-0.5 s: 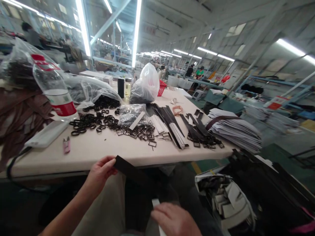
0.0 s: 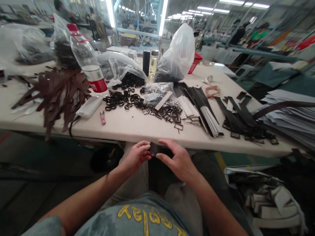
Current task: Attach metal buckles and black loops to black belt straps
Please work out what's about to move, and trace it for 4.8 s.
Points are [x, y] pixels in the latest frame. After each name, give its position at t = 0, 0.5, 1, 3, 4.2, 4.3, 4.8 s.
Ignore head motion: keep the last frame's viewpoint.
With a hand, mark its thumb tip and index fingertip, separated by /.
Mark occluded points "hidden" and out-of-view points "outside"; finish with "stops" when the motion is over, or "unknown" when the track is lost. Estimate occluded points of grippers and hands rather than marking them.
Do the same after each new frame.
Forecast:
black belt strap: [158, 149] [164, 157] [172, 167] [187, 176] [182, 162] [186, 164] [189, 165]
small black loop: hidden hidden hidden [133, 105] [180, 150] [181, 152] [182, 156]
left hand: [152, 146]/[149, 146] [157, 152]/[154, 152] [169, 164]/[170, 165] [136, 106]/[133, 109] [174, 156]/[175, 153] [175, 160]/[176, 158] [180, 158]/[176, 146]
right hand: [160, 151]/[160, 138] [163, 161]/[164, 155] [170, 164]/[170, 170] [186, 176]/[185, 176] [180, 166]/[180, 174] [181, 165]/[181, 171] [186, 165]/[182, 166]

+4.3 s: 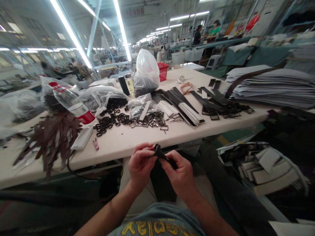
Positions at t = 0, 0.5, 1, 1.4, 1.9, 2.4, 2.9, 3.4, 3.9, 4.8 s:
black belt strap: [164, 157] [166, 157] [168, 161] [167, 159] [170, 157] [171, 158] [170, 160] [166, 160] [167, 152] [166, 162]
small black loop: [157, 148] [159, 151] [162, 157] hidden hidden hidden hidden hidden hidden hidden
rectangular metal buckle: hidden hidden hidden hidden hidden [133, 125] [135, 133] [134, 132] [149, 145] [163, 153]
left hand: [155, 156]/[153, 154] [155, 153]/[153, 145] [160, 156]/[159, 155] [164, 157]/[163, 158] [162, 151]/[161, 155] [132, 125]/[133, 126] [135, 135]/[133, 130] [134, 135]/[132, 133] [150, 143]/[150, 144] [162, 153]/[164, 148]
right hand: [161, 159]/[163, 165] [165, 158]/[164, 160] [166, 168]/[168, 170] [168, 165]/[168, 162] [171, 163]/[173, 171] [171, 162]/[172, 169] [171, 164]/[172, 171] [167, 164]/[167, 170] [168, 157]/[166, 156] [167, 166]/[163, 166]

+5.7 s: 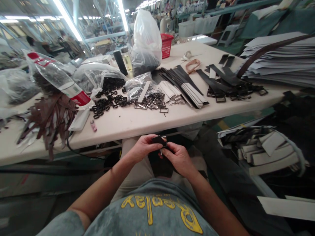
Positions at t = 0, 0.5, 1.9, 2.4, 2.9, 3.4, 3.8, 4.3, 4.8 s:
black belt strap: [160, 143] [161, 142] [162, 143] [159, 146] [156, 150] [153, 152] [143, 119] [148, 115] [153, 116]
small black loop: hidden hidden hidden hidden hidden hidden [144, 123] [150, 122] [155, 122]
rectangular metal buckle: [164, 140] [160, 134] hidden hidden hidden [149, 153] [146, 134] [154, 135] [158, 135]
left hand: [163, 146]/[164, 141] [161, 138]/[161, 137] [159, 138]/[161, 131] unknown
right hand: [161, 149]/[160, 154] [160, 150]/[161, 154] [163, 147]/[165, 148] unknown

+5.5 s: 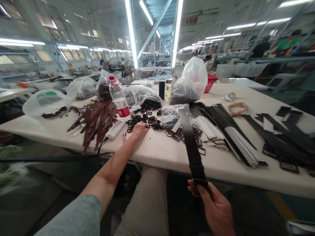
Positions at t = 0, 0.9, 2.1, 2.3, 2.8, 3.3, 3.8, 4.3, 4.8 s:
black belt strap: [192, 149] [191, 152] [200, 164] [199, 165] [201, 165] [201, 164] [198, 164] [199, 165] [187, 161]
small black loop: [196, 167] [193, 163] [201, 173] [199, 174] [201, 176] [200, 177] [197, 178] [199, 178] hidden
small black loop: [147, 126] [174, 153] [194, 182] [199, 186] [205, 190] [206, 193] [201, 195] [200, 194] hidden
left hand: [147, 129]/[149, 127] [176, 157]/[171, 153] [195, 182]/[195, 179] [202, 185]/[197, 180] [206, 195]/[202, 186] [207, 195]/[202, 190] [199, 197]/[197, 193] [200, 202]/[198, 200] [191, 165]/[198, 171]
right hand: [197, 184]/[192, 182] [196, 181]/[191, 183] [202, 196]/[197, 198] [198, 196]/[196, 202] [200, 196]/[198, 202] [199, 198]/[196, 202] [200, 198]/[194, 200] [205, 198]/[197, 199] [197, 195]/[196, 199]

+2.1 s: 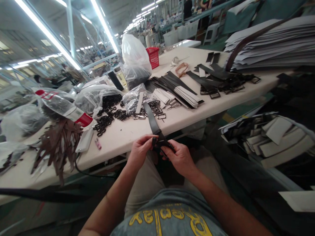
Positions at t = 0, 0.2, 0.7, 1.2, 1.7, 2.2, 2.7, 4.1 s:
black belt strap: [155, 126] [154, 127] [155, 126] [154, 125] [154, 127] [154, 127] [147, 129] [149, 131]
small black loop: [155, 141] [158, 141] [163, 141] [164, 143] [163, 146] [162, 146] hidden hidden
left hand: [154, 140]/[156, 138] [158, 139]/[157, 138] [161, 144]/[160, 140] [162, 143]/[161, 142] [159, 148]/[161, 146] [162, 150]/[163, 150] [150, 131]/[157, 132] [149, 133]/[159, 131]

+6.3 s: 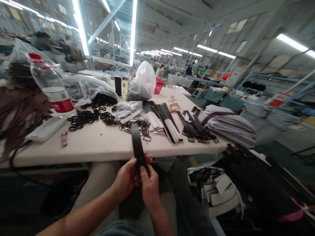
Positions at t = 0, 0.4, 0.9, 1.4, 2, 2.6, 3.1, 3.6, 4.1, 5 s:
black belt strap: [138, 147] [137, 147] [125, 145] [167, 122] [185, 125] stops
rectangular metal buckle: hidden hidden hidden [176, 142] hidden hidden [190, 140] stops
black belt strap: hidden hidden hidden hidden hidden [174, 122] [157, 175] [147, 189] [135, 181] [142, 187]
left hand: [138, 160]/[145, 155] [141, 161]/[143, 158] [139, 158]/[137, 158] [141, 179]/[147, 174] [145, 186]/[148, 184] [145, 184]/[147, 182] [145, 148]/[152, 153] [122, 154]/[123, 156] [130, 176]/[135, 172] [139, 185]/[142, 187]
right hand: [142, 166]/[137, 169] [139, 168]/[136, 164] [137, 168]/[133, 161] [172, 136]/[171, 140] [175, 131]/[177, 132] [179, 131]/[177, 130] [169, 206]/[164, 203] [179, 218]/[175, 215] [132, 185]/[134, 175] [140, 184]/[139, 187]

